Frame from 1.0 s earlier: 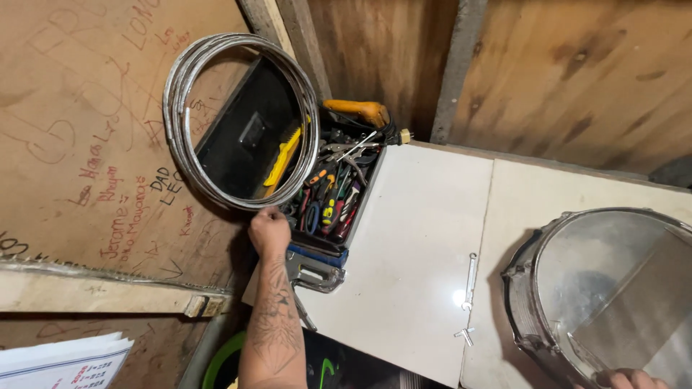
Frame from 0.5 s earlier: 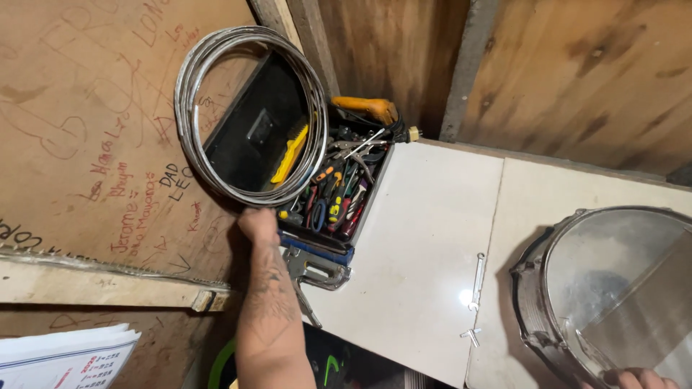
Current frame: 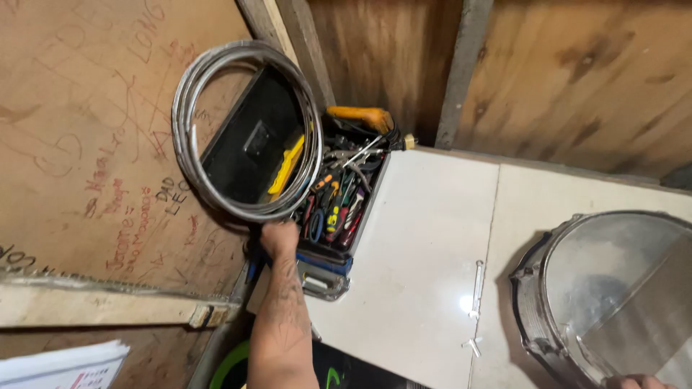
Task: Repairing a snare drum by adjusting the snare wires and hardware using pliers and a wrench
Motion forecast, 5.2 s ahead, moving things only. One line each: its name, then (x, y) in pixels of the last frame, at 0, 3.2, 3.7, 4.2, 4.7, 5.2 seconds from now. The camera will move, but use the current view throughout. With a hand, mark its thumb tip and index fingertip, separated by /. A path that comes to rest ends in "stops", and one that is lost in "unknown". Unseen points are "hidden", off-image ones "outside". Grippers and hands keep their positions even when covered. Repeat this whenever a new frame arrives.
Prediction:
red-handled pliers: hidden hidden hidden (267, 223) (359, 271) outside
stack of metal hoops: (248, 132) (289, 104) stops
left hand: (286, 222)/(284, 224) (296, 218)/(299, 220) (289, 203)/(286, 204) (261, 201)/(261, 202) (331, 289)/(327, 283) outside

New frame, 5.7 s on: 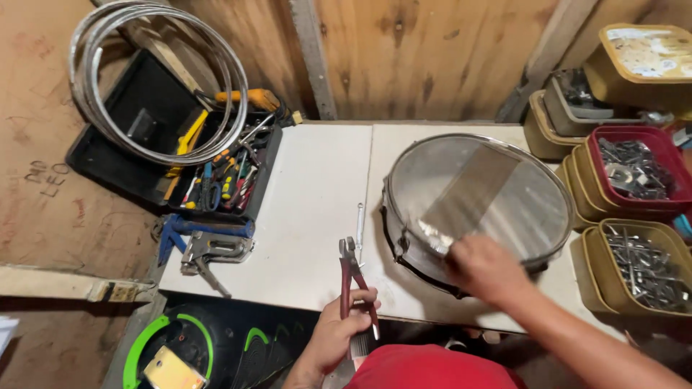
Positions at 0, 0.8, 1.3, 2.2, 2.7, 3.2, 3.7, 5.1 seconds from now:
chrome snare drum: (478, 211) (482, 216) (475, 230) (475, 235) (474, 216) (469, 217) (463, 219) (460, 213)
red-handled pliers: (353, 281) (392, 277) (424, 262) (410, 279) (317, 268) (318, 260) stops
metal tension rod: hidden (466, 155) (466, 155) (466, 155) (437, 210) (410, 263) (410, 266) (412, 257)
left hand: (369, 322)/(376, 300) (391, 329)/(414, 300) (423, 323)/(445, 292) (406, 334)/(428, 310) (319, 293)/(313, 280) (407, 262)/(408, 257) (405, 260)/(403, 256) (407, 253)/(402, 255)
right hand: (450, 265)/(459, 257) (519, 197)/(533, 177) (495, 232)/(513, 209) (470, 265)/(483, 246) (446, 282)/(454, 277) (442, 287)/(448, 281) stops

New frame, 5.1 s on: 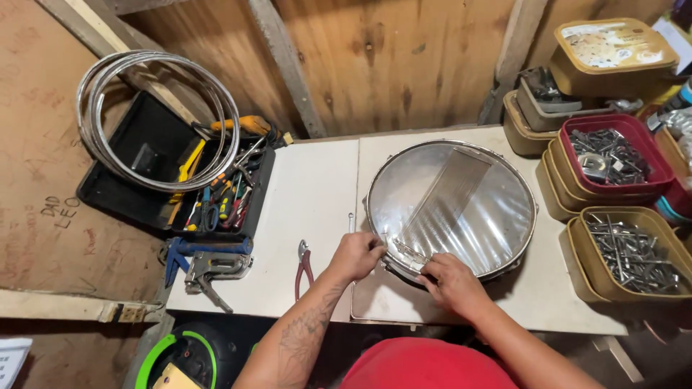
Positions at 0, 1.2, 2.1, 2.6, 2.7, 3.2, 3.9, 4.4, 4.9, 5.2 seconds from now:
chrome snare drum: (451, 213) (448, 211) (444, 202) (444, 199) (444, 202) (443, 201) (440, 203) stops
metal tension rod: (383, 251) (376, 249) (370, 230) (375, 230) (371, 237) (367, 232) (367, 233) (369, 237) hidden hidden
left hand: (386, 251)/(382, 253) (379, 255)/(384, 253) (372, 233)/(365, 240) (375, 229)/(369, 238) (373, 230)/(367, 238) (368, 227)/(363, 238) (368, 231)/(361, 240) (370, 238)/(368, 248) (285, 266)/(285, 273) (237, 242)/(239, 239)
right hand: (418, 281)/(424, 277) (415, 280)/(426, 280) (393, 258)/(409, 257) (392, 256)/(408, 257) (393, 255)/(409, 256) (392, 257)/(404, 254) (391, 261)/(404, 259) (394, 262)/(408, 259) (392, 261)/(407, 256) (388, 259)/(403, 255)

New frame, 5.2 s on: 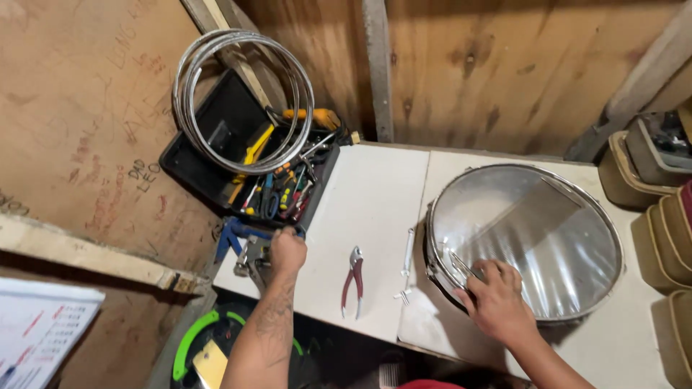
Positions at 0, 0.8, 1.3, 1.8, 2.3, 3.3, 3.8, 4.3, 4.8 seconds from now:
chrome snare drum: (523, 244) (511, 232) (521, 237) (524, 235) (520, 235) (507, 231) (509, 232) (511, 234) (519, 235)
green and yellow screwdriver: (287, 197) (325, 261) (412, 316) (422, 314) (312, 265) hidden hidden hidden hidden
red screwdriver: hidden hidden hidden hidden hidden hidden hidden (329, 261) (416, 305)
left hand: (295, 237)/(296, 234) (333, 281)/(336, 282) (415, 338)/(400, 340) (425, 334)/(419, 328) (321, 276)/(309, 266) (304, 208)/(297, 202) (303, 211)/(296, 212) (330, 279)/(320, 273) (417, 332)/(409, 302)
right hand: (456, 293)/(472, 291) (446, 272)/(459, 267) (453, 278)/(451, 263) (453, 279)/(450, 263) (452, 280)/(448, 264) (453, 279)/(450, 263) (451, 275)/(449, 261) (451, 279)/(444, 260) (456, 290)/(446, 263)

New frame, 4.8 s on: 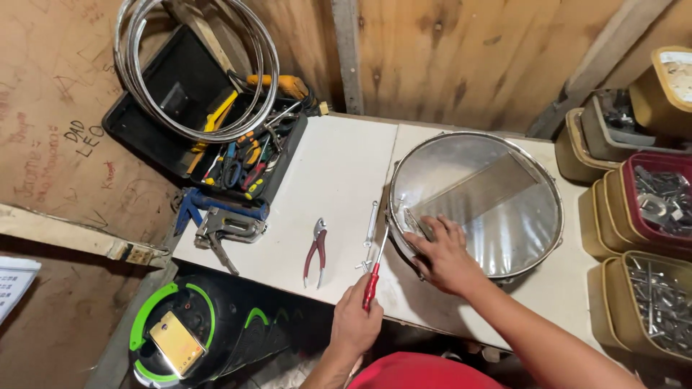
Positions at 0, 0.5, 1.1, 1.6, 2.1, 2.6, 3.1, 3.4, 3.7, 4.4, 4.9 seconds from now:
chrome snare drum: (476, 207) (480, 212) (480, 211) (480, 210) (480, 211) (481, 210) (482, 210) (485, 210) (485, 210) (482, 212) (480, 224)
red screwdriver: (374, 276) (379, 262) (369, 252) (368, 240) (383, 266) (386, 263) (388, 260) (376, 251) (379, 257) (332, 220) (254, 171)
left hand: (374, 301)/(368, 273) (382, 296)/(378, 267) (364, 279)/(369, 249) (360, 264)/(368, 240) (389, 289)/(376, 263) (393, 287)/(379, 259) (393, 275)/(386, 262) (374, 273)/(368, 248) (380, 270)/(375, 255) (336, 234)/(330, 226) (255, 185)/(249, 177)
right hand: (414, 262)/(406, 236) (412, 261)/(406, 236) (413, 260)/(406, 234) (412, 262)/(406, 237) (412, 259)/(406, 233) (412, 259)/(407, 233) (415, 261)/(405, 232) (417, 260)/(407, 230) (415, 260)/(408, 231) (418, 265)/(406, 237) (427, 288)/(413, 259)

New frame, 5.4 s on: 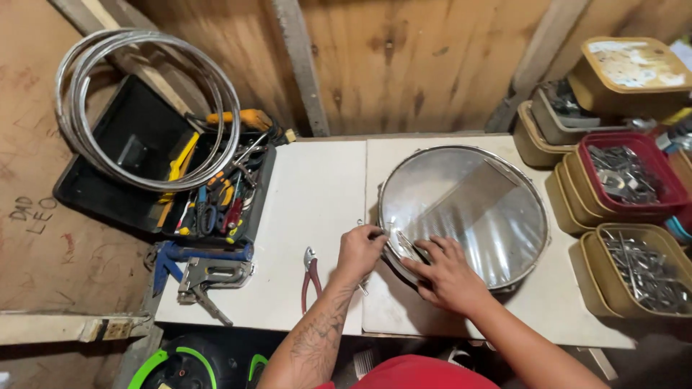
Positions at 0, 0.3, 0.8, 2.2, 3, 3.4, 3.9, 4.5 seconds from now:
chrome snare drum: (463, 219) (464, 220) (477, 223) (471, 231) stops
small silver wrench: (360, 223) (360, 223) (360, 223) (360, 223) hidden hidden (356, 236) (357, 235)
T-shaped drum key: (362, 286) (362, 286) hidden (330, 280) (384, 236) (383, 236) hidden hidden
metal tension rod: (383, 234) (371, 229) (447, 258) hidden hidden hidden hidden hidden
left hand: (387, 238)/(384, 230) (376, 232)/(371, 223) (444, 258)/(439, 251) (336, 290)/(335, 282) (384, 238)/(389, 232) (382, 237)/(389, 238) (354, 259)/(348, 251) (348, 257)/(344, 257)
right hand: (420, 287)/(405, 263) (413, 284)/(407, 260) (452, 266)/(452, 252) (516, 276)/(546, 256) (491, 255)/(500, 236) stops

